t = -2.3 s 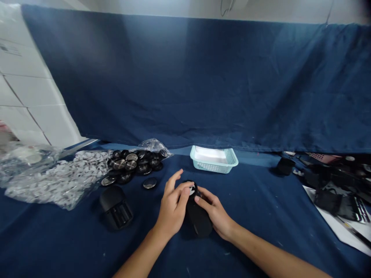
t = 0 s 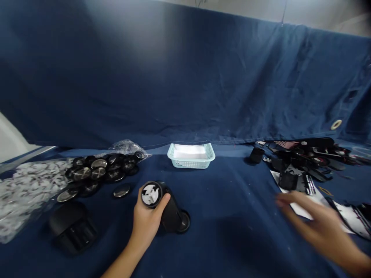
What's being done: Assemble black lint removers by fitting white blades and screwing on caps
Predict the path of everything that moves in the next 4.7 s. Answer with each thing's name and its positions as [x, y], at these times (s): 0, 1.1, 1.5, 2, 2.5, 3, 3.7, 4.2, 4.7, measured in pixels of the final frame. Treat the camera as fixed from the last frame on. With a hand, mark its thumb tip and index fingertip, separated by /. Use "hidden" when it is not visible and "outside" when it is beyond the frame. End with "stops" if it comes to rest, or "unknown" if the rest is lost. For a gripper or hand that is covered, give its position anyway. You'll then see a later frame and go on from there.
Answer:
black lint remover: [163, 206] [181, 232] [185, 228] [186, 227] [189, 223] [191, 229] [188, 235] stops
round metal mesh cap: [183, 222] [220, 197] [219, 195] [294, 174] [319, 204] [194, 207] [206, 194] [206, 194] [202, 202]
left hand: [165, 192]/[154, 186] [191, 226]/[184, 203] [194, 225]/[189, 208] [193, 223]/[189, 207] [195, 220]/[188, 205] [197, 219]/[192, 206] [197, 226]/[189, 196] [191, 220]/[186, 209] [189, 223]/[191, 204]

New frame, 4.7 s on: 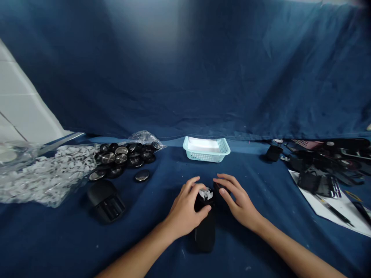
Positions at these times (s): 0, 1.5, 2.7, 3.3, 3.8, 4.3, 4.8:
black lint remover: [205, 219] [208, 214] [202, 219] [206, 223] [203, 215] [207, 207] [215, 195]
round metal mesh cap: [219, 190] [225, 183] [208, 194] [208, 195] [203, 190] [199, 184] [199, 186]
left hand: [206, 207]/[208, 191] [205, 202]/[199, 193] [209, 211]/[203, 180] [211, 214]/[204, 184] [208, 204]/[200, 176] [205, 198]/[199, 176] [198, 197]/[203, 180]
right hand: [222, 190]/[214, 181] [228, 183]/[222, 176] [211, 200]/[205, 187] [205, 202]/[205, 183] [212, 196]/[209, 175] [212, 189]/[197, 210] [218, 187]/[209, 180]

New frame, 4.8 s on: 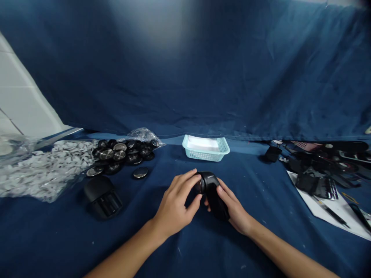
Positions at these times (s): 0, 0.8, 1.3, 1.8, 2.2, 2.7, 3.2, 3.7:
black lint remover: [213, 194] [212, 188] [215, 184] [213, 185] [214, 184] [211, 185] [206, 196] [207, 195]
round metal mesh cap: [198, 184] [199, 184] [200, 179] [198, 180] [200, 180] [195, 183] [188, 192] [189, 192]
left hand: [197, 195]/[202, 178] [200, 197]/[200, 178] [198, 195]/[203, 199] [193, 188]/[198, 183] [196, 188]/[198, 176] [197, 187]/[194, 170] [191, 180]/[199, 184] [193, 185]/[200, 193]
right hand: [217, 186]/[208, 178] [217, 189]/[214, 176] [218, 187]/[217, 174] [215, 190]/[217, 175] [216, 191]/[218, 175] [215, 197]/[218, 176] [210, 207]/[213, 181] [212, 208]/[214, 182]

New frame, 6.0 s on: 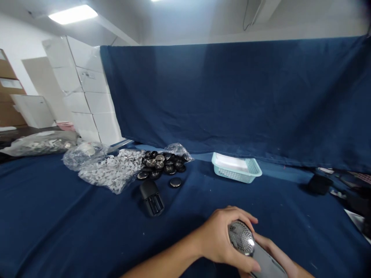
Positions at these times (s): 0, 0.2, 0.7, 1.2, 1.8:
black lint remover: [258, 255] [247, 240] [188, 190] [202, 183] [185, 194]
round metal mesh cap: [241, 238] [230, 215] [177, 178] [193, 176] [173, 183]
left hand: outside/[259, 231] [230, 232]/[223, 190] [148, 183]/[150, 183] [144, 184]/[148, 174] [144, 179]/[154, 177]
right hand: [256, 239]/[247, 259] [242, 216]/[230, 237] [191, 179]/[185, 186] [199, 178]/[203, 176] [187, 184]/[180, 189]

